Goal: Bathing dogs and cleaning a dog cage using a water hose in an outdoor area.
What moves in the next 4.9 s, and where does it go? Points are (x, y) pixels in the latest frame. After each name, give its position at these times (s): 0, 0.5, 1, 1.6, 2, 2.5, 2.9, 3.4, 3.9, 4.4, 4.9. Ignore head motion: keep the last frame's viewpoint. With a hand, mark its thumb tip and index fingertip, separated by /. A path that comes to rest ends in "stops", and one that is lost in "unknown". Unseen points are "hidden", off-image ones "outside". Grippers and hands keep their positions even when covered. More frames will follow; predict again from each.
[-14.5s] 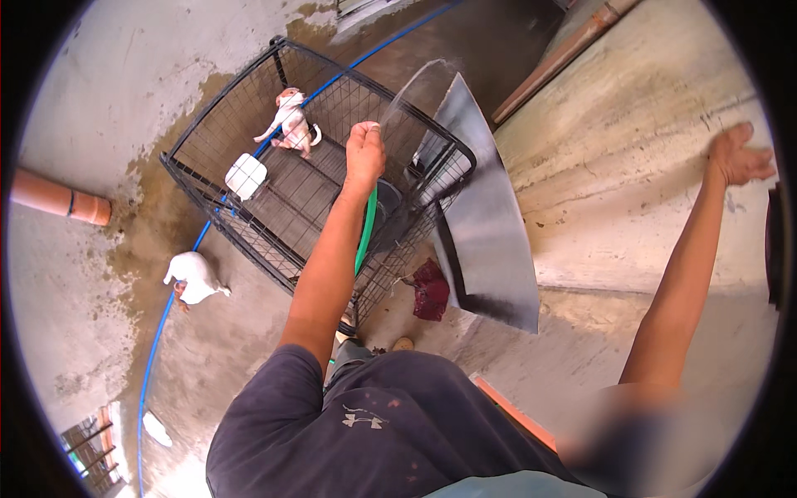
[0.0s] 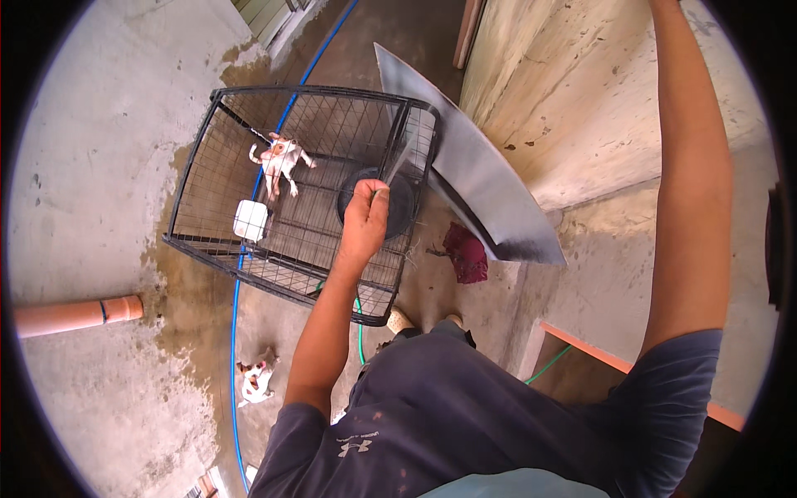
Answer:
green water hose: (361, 336) (367, 327) (356, 335) (346, 343) (340, 350) (341, 348) (345, 348) (340, 349) (335, 354) (336, 357) (336, 349)
left hand: (382, 192)/(383, 194) (394, 123)/(394, 125) (399, 107)/(396, 107) (328, 102)/(327, 103) (317, 115)/(316, 116) (310, 123)/(308, 122) (304, 126)/(303, 126) (307, 130)/(305, 129) (320, 129)/(320, 129) (326, 130)/(324, 128) (329, 130)/(331, 129)

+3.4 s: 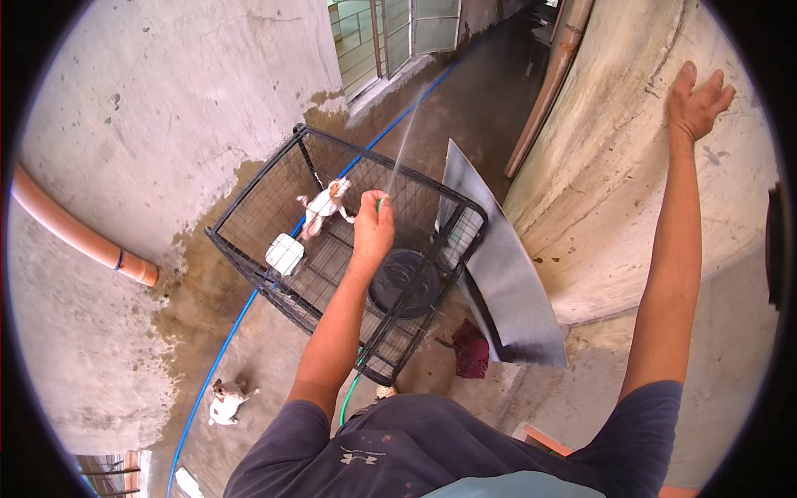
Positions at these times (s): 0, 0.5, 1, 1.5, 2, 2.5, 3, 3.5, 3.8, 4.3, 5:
green water hose: (350, 391) (345, 394) (344, 396) (346, 390) (358, 389) (368, 384) (372, 387) (370, 385) (359, 385) stops
left hand: (386, 199)/(383, 198) (397, 203)/(395, 202) (400, 205)/(398, 203) (403, 206)/(402, 206) (411, 181)/(411, 184) (433, 152)/(428, 152) (453, 168)/(448, 169) (458, 178)/(454, 178) (453, 174)/(449, 173) (446, 172)/(442, 169) (424, 156)/(421, 156)

